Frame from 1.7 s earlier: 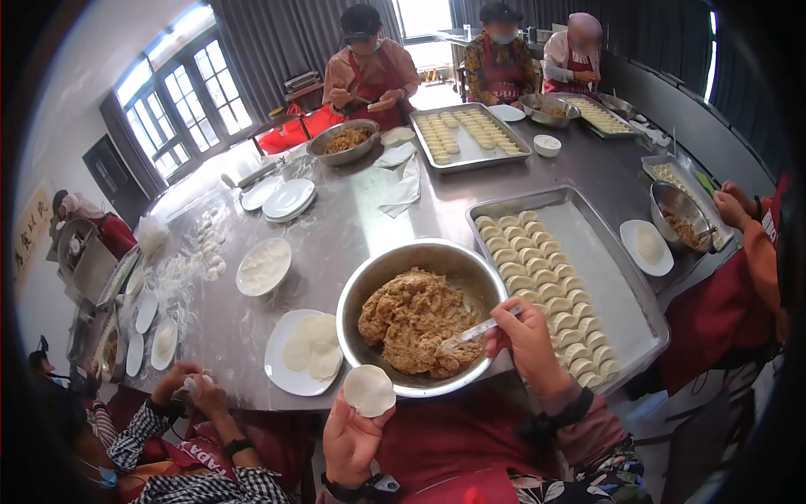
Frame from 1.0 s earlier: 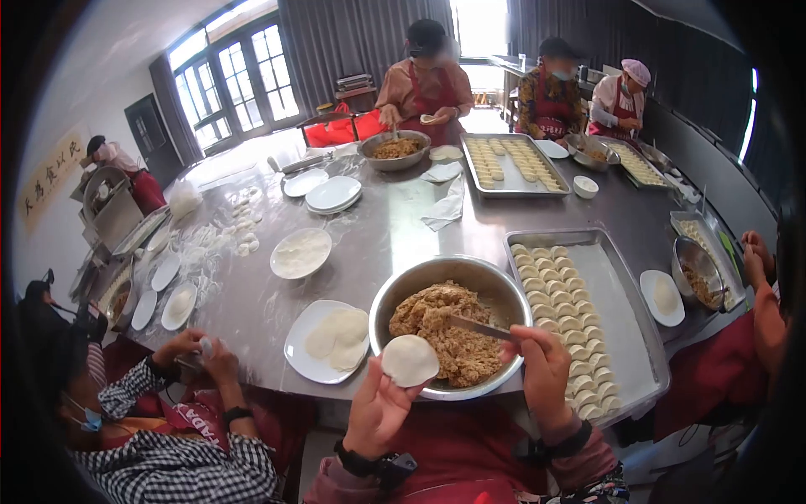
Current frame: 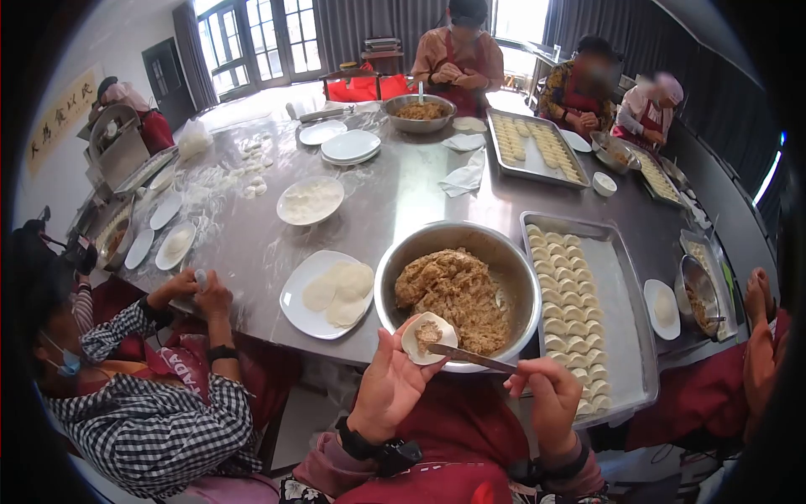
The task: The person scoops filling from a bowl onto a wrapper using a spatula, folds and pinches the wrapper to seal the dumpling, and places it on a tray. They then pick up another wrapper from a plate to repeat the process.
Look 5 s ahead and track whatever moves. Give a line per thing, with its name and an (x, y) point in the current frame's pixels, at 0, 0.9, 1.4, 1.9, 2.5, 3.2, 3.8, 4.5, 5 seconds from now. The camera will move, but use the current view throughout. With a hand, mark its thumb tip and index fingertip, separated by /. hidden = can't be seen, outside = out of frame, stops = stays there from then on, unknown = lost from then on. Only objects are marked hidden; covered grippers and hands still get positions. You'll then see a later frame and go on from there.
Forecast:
flat metal spatula: (474, 358) (510, 321) (504, 322) (497, 316) (455, 353) (518, 356) (512, 341) stops
round white dumpling wrapper: (428, 338) (393, 346) (386, 348) (385, 350) (415, 344) (400, 350) (460, 383) (464, 391) (459, 386)
left hand: (378, 328)/(423, 316) (344, 336)/(382, 325) (343, 341)/(376, 330) (344, 344)/(377, 331) (368, 334)/(406, 321) (357, 341)/(394, 329) (424, 359)/(459, 357) (465, 405)/(467, 375) (457, 402)/(460, 368)
right hand: (527, 376)/(518, 368) (539, 334)/(533, 324) (533, 325)/(527, 318) (529, 317)/(521, 313) (502, 383)/(497, 373) (531, 367)/(526, 359) (486, 402)/(490, 390) (482, 394)/(490, 380) (472, 400)/(481, 386)

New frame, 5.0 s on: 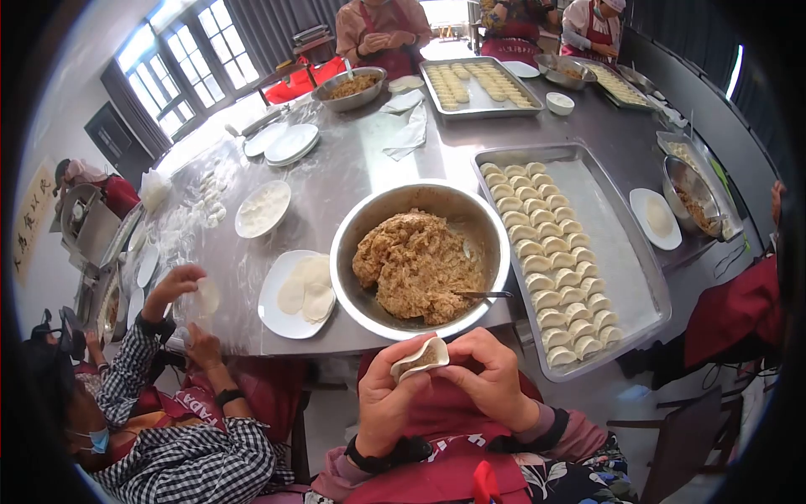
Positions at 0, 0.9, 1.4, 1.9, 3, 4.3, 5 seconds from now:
round white dumpling wrapper: (421, 359) (422, 368) (419, 371) stops
left hand: (423, 377)/(417, 340) (430, 375)/(426, 346) (422, 374)/(421, 346) (428, 380)/(423, 346) (431, 381)/(431, 355) (418, 375)/(409, 341) (415, 375)/(412, 344)
right hand: (439, 371)/(445, 354) (444, 368)/(448, 358) (440, 374)/(442, 364) (441, 372)/(444, 364) (435, 373)/(439, 366) (429, 373)/(433, 363) (423, 368)/(426, 359)

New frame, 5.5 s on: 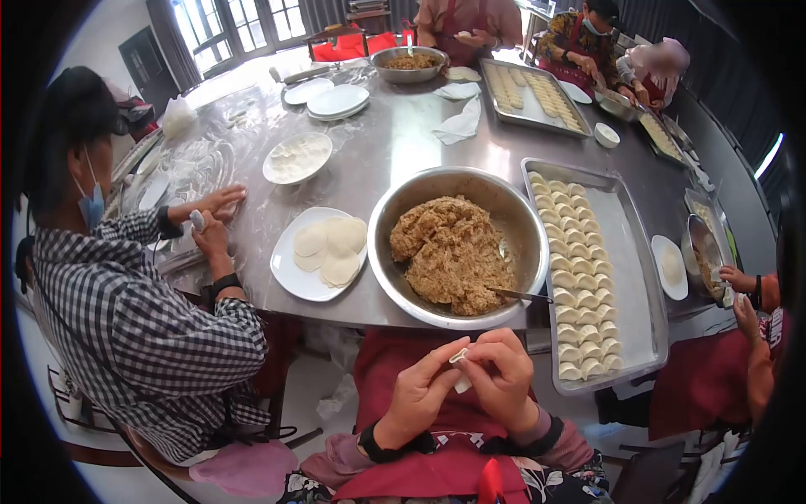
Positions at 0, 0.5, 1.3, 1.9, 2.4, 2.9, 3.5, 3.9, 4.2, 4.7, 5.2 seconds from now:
round white dumpling wrapper: (461, 367) (460, 366) (460, 386) (456, 373) (466, 362) (478, 360) (475, 360) (469, 361) (470, 355) (466, 367) (462, 374)
left hand: (456, 370)/(462, 338) (457, 375)/(455, 334) (459, 381)/(460, 346) (463, 379)/(458, 355) (474, 375)/(470, 332) (450, 345)/(482, 328) (437, 344)/(478, 333) (444, 341)/(482, 335) (439, 343)/(475, 331) (448, 349)/(481, 339) (444, 348)/(481, 341)
right hand: (462, 359)/(468, 353) (462, 357)/(465, 352) (455, 374)/(449, 363) (461, 373)/(457, 364) (472, 360)/(470, 345) (488, 349)/(482, 336) (484, 359)/(487, 332) (479, 357)/(478, 340) (479, 359)/(481, 335) (476, 360)/(473, 350) (469, 369)/(462, 361)

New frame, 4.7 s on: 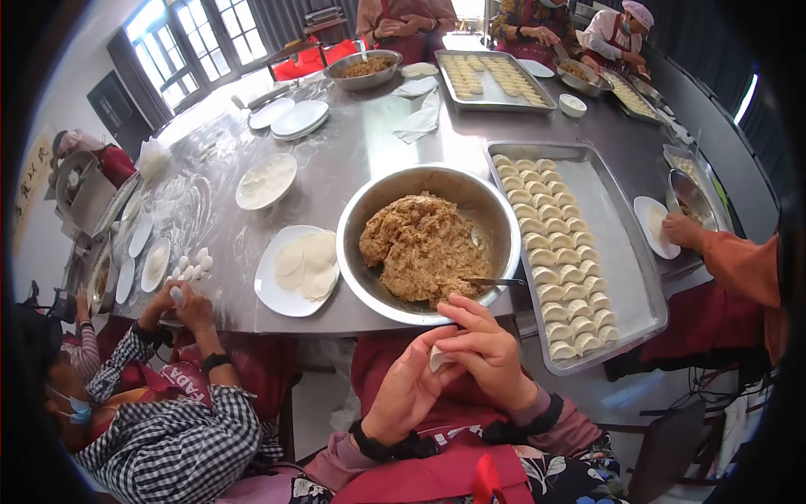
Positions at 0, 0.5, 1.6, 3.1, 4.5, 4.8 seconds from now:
round white dumpling wrapper: (440, 359) (435, 367) hidden (472, 358) (638, 323) (634, 327)
left hand: (416, 343)/(453, 329) (412, 343)/(454, 331) (409, 341)/(451, 343) (410, 333)/(467, 321) (362, 308)/(391, 287) (342, 309)/(372, 288)
right hand: (450, 351)/(443, 342) (445, 361)/(435, 354) (430, 382)/(425, 371) (465, 367)/(465, 328) (634, 324)/(632, 316) (632, 325)/(626, 319)

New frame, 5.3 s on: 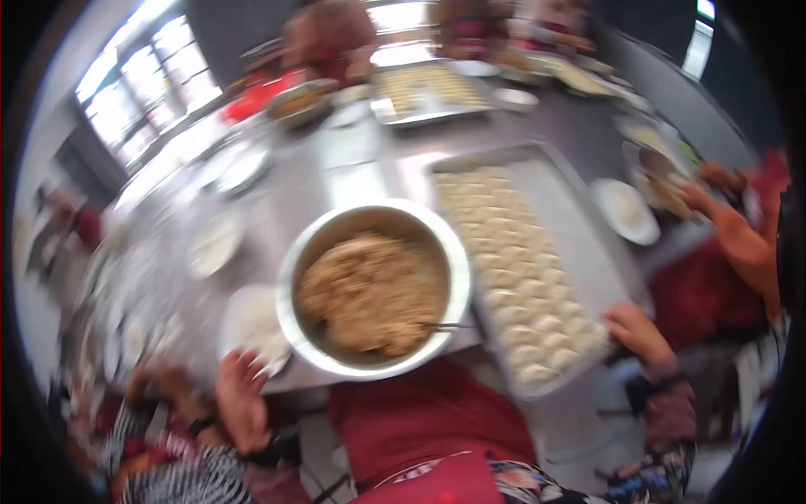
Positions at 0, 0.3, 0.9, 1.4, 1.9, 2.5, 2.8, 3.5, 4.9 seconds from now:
flat metal spatula: (443, 326) (443, 326) (443, 326) (443, 326) (443, 326) (440, 307) (455, 323) (427, 318) (362, 386)
round white dumpling wrapper: hidden (248, 319) (248, 319) (244, 319) (232, 319) (284, 393) (292, 392) (283, 397) (309, 357)
left hand: (231, 365)/(237, 350) (228, 349)/(227, 342) (237, 313)/(235, 309) (234, 312)/(230, 312) (225, 322)/(226, 316) (277, 398)/(279, 379) (282, 396)/(287, 379) (271, 403)/(279, 386) (262, 366)/(309, 335)
right hand: (612, 328)/(606, 320) (603, 324)/(599, 310) (531, 392)/(525, 384) (520, 398)/(514, 391) (462, 353)/(467, 315) (461, 299)/(452, 297) (478, 301)/(469, 305) (437, 301)/(441, 303) (401, 432)/(379, 427)

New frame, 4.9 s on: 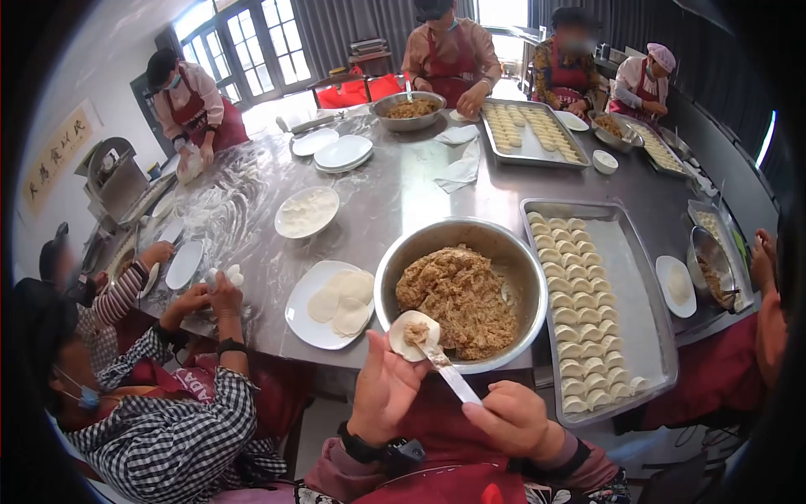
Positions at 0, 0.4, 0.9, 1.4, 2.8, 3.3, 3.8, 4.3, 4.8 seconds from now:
flat metal spatula: (450, 373) (475, 343) (508, 342) (500, 337) (523, 327) (512, 327) (515, 321) (483, 342) (443, 378)
round white dumpling wrapper: (414, 335) (405, 347) (411, 355) (405, 361) (379, 365) (380, 366) (378, 366) (409, 356) (418, 359)
left hand: (366, 332)/(413, 316) (355, 340)/(400, 325) (362, 348)/(410, 335) (350, 354)/(396, 342) (332, 361)/(367, 349) (334, 362)/(369, 350) (333, 362)/(367, 350) (361, 351)/(399, 335) (371, 351)/(413, 335)
right hand: (479, 417)/(470, 407) (537, 334)/(524, 333) (559, 333)/(549, 332) (511, 334)/(509, 330) (531, 321)/(537, 322) (522, 318)/(525, 320) (520, 313)/(522, 315) (531, 352)/(528, 345) (470, 421)/(462, 412)

